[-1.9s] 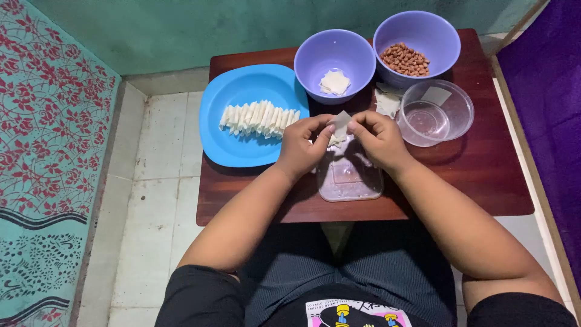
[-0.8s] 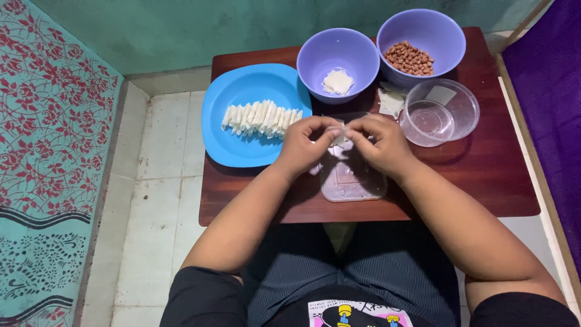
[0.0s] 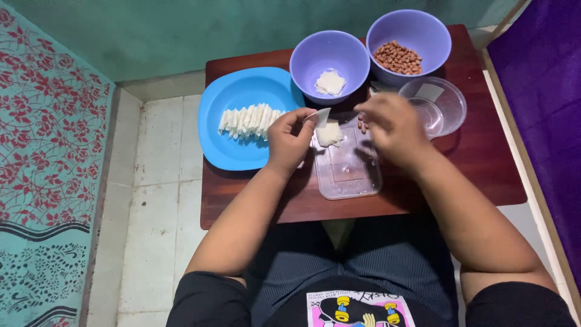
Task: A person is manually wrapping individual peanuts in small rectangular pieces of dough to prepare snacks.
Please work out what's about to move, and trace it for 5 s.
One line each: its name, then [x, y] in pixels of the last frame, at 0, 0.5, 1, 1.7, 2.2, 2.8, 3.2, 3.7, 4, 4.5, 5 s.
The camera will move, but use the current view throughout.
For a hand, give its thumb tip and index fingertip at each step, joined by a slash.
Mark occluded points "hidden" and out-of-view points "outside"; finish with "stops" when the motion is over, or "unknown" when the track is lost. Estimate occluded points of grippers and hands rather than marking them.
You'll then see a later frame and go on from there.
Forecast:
small white dough wrapper: [320, 117] [326, 121] [336, 126] [333, 128] [332, 124] [335, 128] [332, 126] [334, 125] [334, 124] [334, 125] [336, 131]
left hand: [314, 119]/[314, 114] [319, 122]/[320, 118] [328, 129]/[330, 120] [330, 131]/[329, 121] [324, 124]/[323, 118] [328, 126]/[328, 121] [329, 131]/[329, 120] [333, 138]/[329, 119] [333, 134]/[330, 116] [334, 136]/[334, 127] [333, 139]/[332, 131]
right hand: [370, 123]/[360, 109] [367, 133]/[372, 132] [359, 132]/[363, 132] [348, 135]/[351, 127] [346, 137]/[344, 130] [337, 137]/[333, 137] [338, 134]/[334, 136] [338, 135]/[337, 134] stops

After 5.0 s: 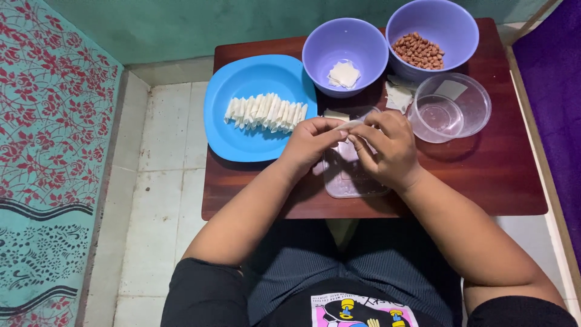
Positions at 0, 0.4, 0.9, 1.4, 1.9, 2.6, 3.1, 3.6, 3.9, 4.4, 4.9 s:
right hand: [352, 130]/[353, 131] [351, 130]/[352, 131] [354, 130]/[353, 130] [354, 129]/[356, 130] [354, 127]/[360, 128] [352, 128]/[352, 127] [422, 90]/[431, 88] [381, 137]/[384, 112] [353, 154]/[358, 118] [348, 139]/[355, 113] [353, 133]/[352, 127]

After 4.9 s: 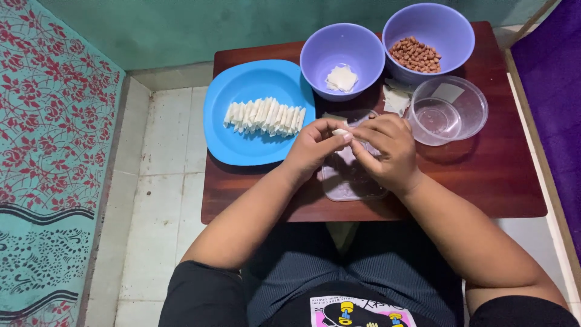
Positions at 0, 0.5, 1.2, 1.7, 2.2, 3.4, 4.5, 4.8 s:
small white dough wrapper: [342, 134] [345, 137] [353, 137] [353, 135] [350, 130] [347, 131] [256, 103] [259, 104]
left hand: [350, 137]/[348, 128] [346, 144]/[347, 132] [345, 143]/[346, 138] [346, 141]/[345, 136] [346, 139]/[344, 131] [341, 137]/[339, 129] [252, 110]/[253, 107] [255, 112]/[255, 111]
right hand: [351, 137]/[350, 131] [352, 138]/[354, 134] [352, 140]/[361, 126] [355, 136]/[358, 137] [354, 138]/[354, 132] [349, 136]/[348, 133] [340, 145]/[340, 129] [340, 143]/[342, 128]

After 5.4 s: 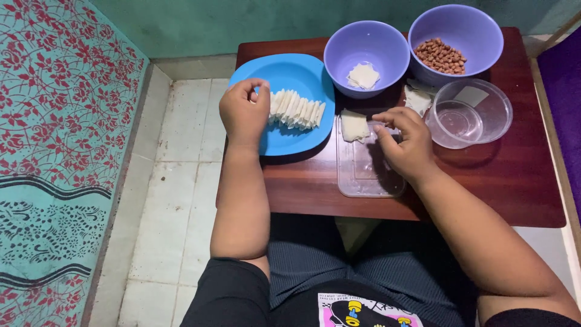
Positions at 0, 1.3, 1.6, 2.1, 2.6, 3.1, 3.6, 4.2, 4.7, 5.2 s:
small white dough wrapper: [355, 125] [355, 125] [357, 122] [360, 127] [377, 112] [374, 109] [376, 116] stops
left hand: [265, 89]/[264, 88] [352, 135]/[346, 133] [347, 133]/[343, 133] [354, 128]/[359, 122] [366, 127]/[365, 108] [369, 114]/[367, 110] [369, 122]/[369, 116] [365, 120]/[367, 118] [367, 124]/[369, 115] [370, 129]/[370, 122]
right hand: [376, 127]/[373, 117] [363, 138]/[363, 129] [364, 140]/[364, 131] [365, 133]/[366, 129] [382, 124]/[379, 121] [393, 130]/[394, 123] [392, 127]/[398, 124] [380, 126]/[377, 125] [375, 132]/[376, 125] [377, 129]/[375, 129]

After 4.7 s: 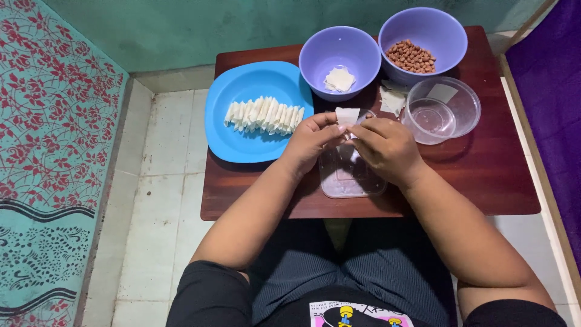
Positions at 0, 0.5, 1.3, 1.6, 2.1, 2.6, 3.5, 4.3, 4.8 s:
left hand: [344, 126]/[346, 116] [348, 130]/[348, 123] [347, 135]/[345, 126] [345, 133]/[346, 122] [346, 134]/[347, 127] [351, 139]/[351, 131] [344, 136]/[349, 130] [345, 135]/[347, 131] [348, 136]/[350, 126]

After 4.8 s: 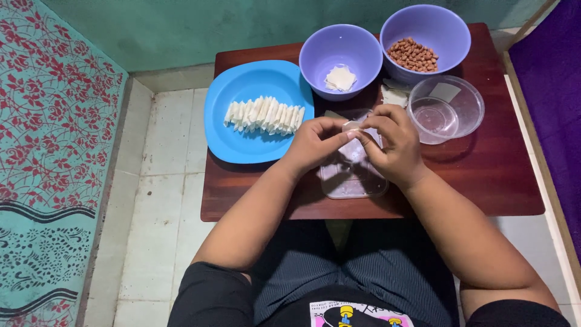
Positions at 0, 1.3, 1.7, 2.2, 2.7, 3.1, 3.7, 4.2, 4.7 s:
small white dough wrapper: [352, 128] [351, 131] [358, 131] [355, 146] [356, 158] [355, 158] [355, 156] [355, 155] [355, 149]
left hand: [349, 137]/[351, 127] [344, 124]/[348, 124] [346, 135]/[347, 131] [346, 146]/[345, 143] [348, 157]/[344, 161] [343, 156]/[344, 160] [347, 154]/[343, 158] [342, 154]/[342, 156] [346, 149]/[342, 149]
right hand: [355, 129]/[362, 125] [353, 134]/[356, 128] [356, 135]/[363, 129] [357, 152]/[359, 147] [357, 166]/[361, 162] [357, 167]/[358, 161] [357, 165]/[358, 160] [356, 166]/[358, 159] [360, 156]/[359, 151]

